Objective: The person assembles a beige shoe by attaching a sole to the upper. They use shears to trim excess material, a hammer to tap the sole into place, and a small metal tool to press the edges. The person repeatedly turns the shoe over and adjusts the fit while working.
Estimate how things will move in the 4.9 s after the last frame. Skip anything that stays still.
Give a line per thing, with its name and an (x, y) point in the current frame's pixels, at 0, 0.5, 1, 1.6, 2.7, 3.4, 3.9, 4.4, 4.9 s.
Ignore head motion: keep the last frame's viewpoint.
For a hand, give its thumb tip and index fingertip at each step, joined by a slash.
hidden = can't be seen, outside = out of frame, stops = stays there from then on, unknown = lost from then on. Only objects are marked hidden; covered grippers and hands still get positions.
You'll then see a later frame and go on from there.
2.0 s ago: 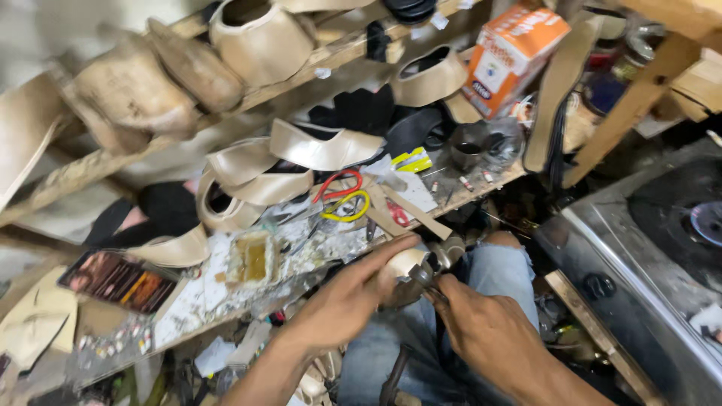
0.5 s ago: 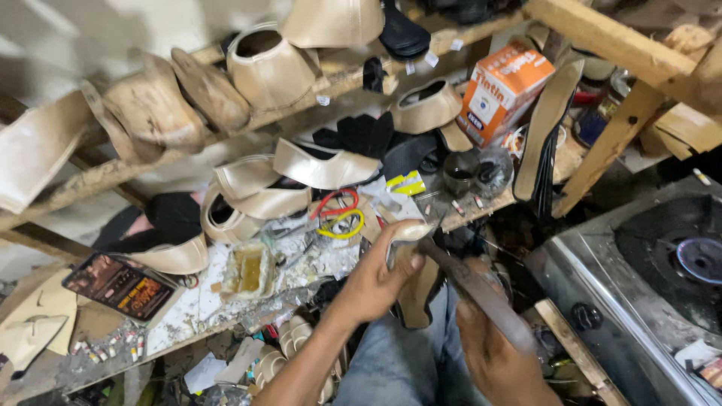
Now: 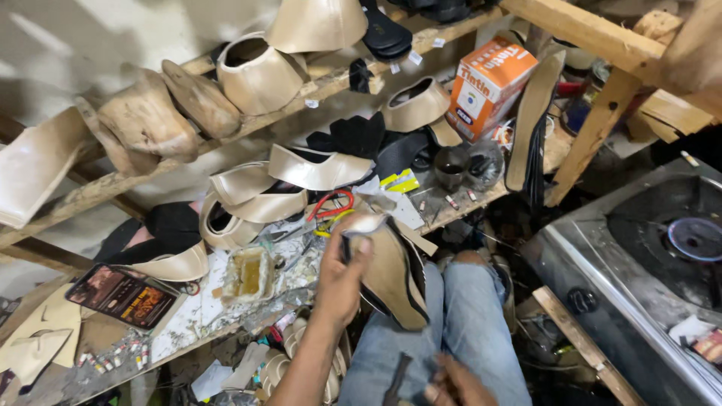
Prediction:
beige shoe on a last: (386, 271) (430, 313) (442, 341) (448, 339) (409, 257) (439, 346) (472, 336) (378, 323) (395, 315)
cobbler's hammer: (397, 389) outside stops
left hand: (364, 242)/(359, 216) (373, 263)/(404, 259) (411, 317)/(433, 314) (411, 291)/(429, 288) (363, 240)/(374, 235) (396, 323)/(411, 326) (419, 341)/(420, 330) (438, 370)/(446, 358) (407, 311)/(398, 275)
right hand: (421, 376)/(434, 349) (438, 380)/(449, 339) (476, 333)/(458, 323) (487, 309)/(465, 303) (449, 332)/(464, 282) (481, 336)/(464, 327) (485, 314)/(483, 293) (438, 337)/(428, 313) outside/(485, 392)

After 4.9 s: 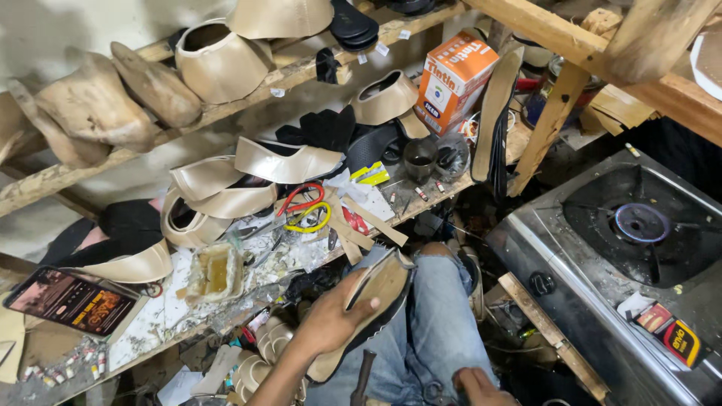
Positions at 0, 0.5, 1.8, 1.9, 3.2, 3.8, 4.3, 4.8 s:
beige shoe on a last: (367, 307) (373, 303) (378, 293) (378, 299) (393, 259) (398, 263) (399, 262) (409, 292)
metal lasting pliers: (435, 394) (410, 310) (408, 281) (447, 309) (391, 293) (390, 297) (391, 320) outside
left hand: (378, 302)/(369, 267) (390, 312)/(378, 274) (372, 289)/(367, 276) (376, 292)/(372, 269) (362, 308)/(359, 278) (377, 281)/(372, 256) (372, 304)/(365, 266) (370, 336)/(369, 289)
right hand: (452, 400)/(455, 377) (422, 330)/(426, 322) (421, 301)/(425, 289) (412, 300)/(416, 291) (396, 308)/(407, 307) (401, 310)/(403, 297) (398, 331)/(407, 321) (440, 323)/(438, 259)

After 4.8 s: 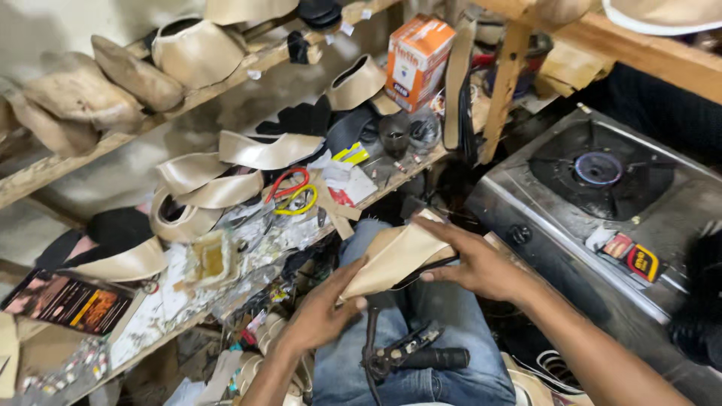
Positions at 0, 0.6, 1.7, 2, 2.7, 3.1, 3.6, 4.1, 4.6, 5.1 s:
beige shoe on a last: (397, 257) (396, 184) (399, 199) (399, 198) (409, 200) (522, 232) (650, 188) (633, 199) (430, 252) (427, 262)
metal lasting pliers: (411, 345) (411, 345) (411, 345) hidden hidden hidden hidden hidden hidden (382, 348)
left hand: (365, 304)/(359, 261) (346, 214)/(351, 170) (363, 231)/(361, 189) (356, 229)/(356, 187) (380, 193)/(399, 185) (435, 241)/(432, 222) (430, 283)/(437, 269) (333, 302)/(340, 282) (432, 216)/(428, 192) (413, 205)/(428, 218)
right hand: (428, 279)/(420, 221) (430, 140)/(426, 152) (446, 158)/(427, 172) (448, 157)/(437, 171) (428, 276)/(451, 226) (537, 250)/(549, 233) (658, 166)/(651, 167) (660, 184)/(683, 160) (430, 331)/(430, 319) (406, 359)/(409, 357)

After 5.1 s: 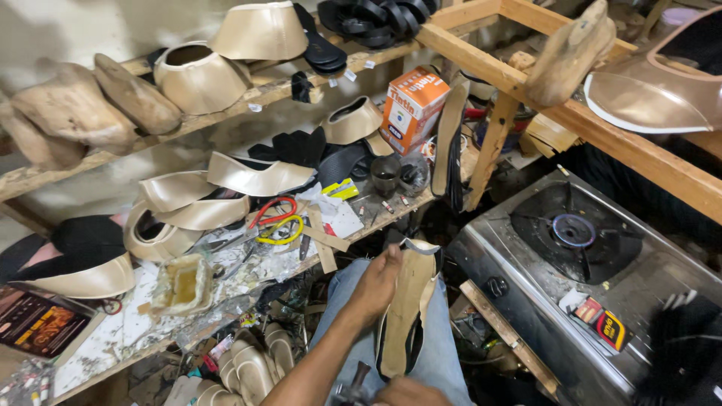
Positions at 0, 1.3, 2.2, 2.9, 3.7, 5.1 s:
beige shoe on a last: (406, 307) (415, 325) (408, 327) (411, 331) (418, 345) (445, 337)
metal lasting pliers: (352, 395) (463, 273) (429, 292) (439, 295) (447, 295) (473, 338)
left hand: (397, 248)/(411, 262) (415, 279)/(427, 269) (413, 282)/(429, 283) (422, 283)/(435, 288) (434, 294)/(437, 285) (455, 314)/(460, 301)
right hand: (375, 405)/(378, 403) (462, 274)/(466, 258) (448, 310)/(446, 296) (453, 314)/(451, 302) (464, 328)/(464, 324) (457, 355)/(460, 370)

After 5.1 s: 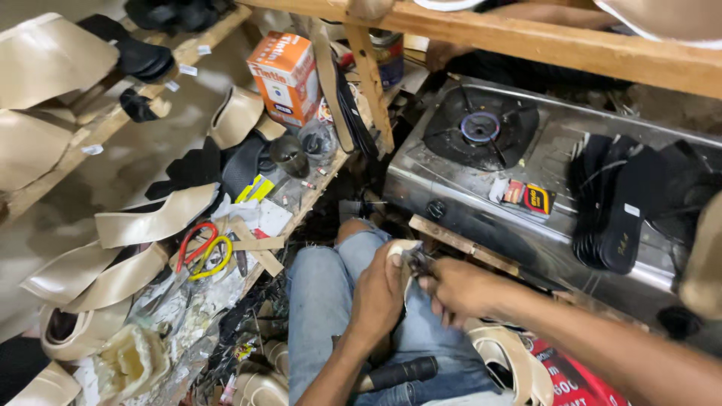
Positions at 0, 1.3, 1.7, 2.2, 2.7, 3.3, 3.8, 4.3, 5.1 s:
beige shoe on a last: (397, 276) (345, 265) (356, 287) (357, 289) (364, 288) (345, 279) (315, 243) (341, 290) (343, 299)
metal lasting pliers: (421, 265) (378, 398) (378, 398) hidden hidden hidden hidden hidden hidden
cobbler's hammer: (370, 380) (353, 380) (405, 299) (435, 279) (387, 273) (380, 298) (385, 268) hidden hidden
left hand: (395, 252)/(398, 239) (320, 215)/(331, 213) (337, 244)/(348, 235) (316, 258)/(348, 241) (317, 252)/(359, 227) (314, 244)/(327, 230) (283, 240)/(304, 210) (398, 289)/(379, 260) (399, 302)/(377, 275)
right hand: (419, 286)/(427, 297) (370, 389)/(367, 372) (403, 320)/(394, 299) (389, 273)/(375, 271) (401, 299)/(388, 287) (382, 311)/(369, 294) (370, 283)/(374, 300) (414, 287)/(404, 281) (411, 296)/(404, 290)

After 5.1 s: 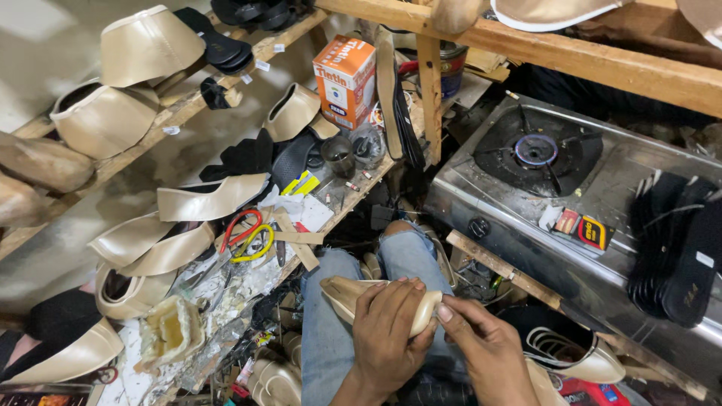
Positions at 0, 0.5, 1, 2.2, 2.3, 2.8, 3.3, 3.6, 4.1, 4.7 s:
beige shoe on a last: (378, 304) (371, 297) (481, 251) (309, 248) (318, 259) (322, 255) (335, 271) (362, 272) (363, 272) (341, 278)
metal lasting pliers: hidden hidden hidden hidden hidden hidden (322, 394) (389, 274) (373, 261) (358, 258)
left hand: (436, 317)/(418, 287) (404, 302)/(393, 277) (376, 243)/(378, 233) (293, 237)/(300, 207) (298, 235)/(298, 213) (284, 214)/(305, 215) (308, 239)/(331, 221) (342, 260)/(356, 242) (345, 255)/(358, 240) (333, 264)/(335, 243)
right hand: (446, 313)/(438, 305) (438, 312)/(423, 302) (523, 286)/(521, 275) (396, 358)/(402, 361) outside outside outside (396, 294)/(399, 274) (400, 283)/(404, 261) (387, 281)/(376, 262)

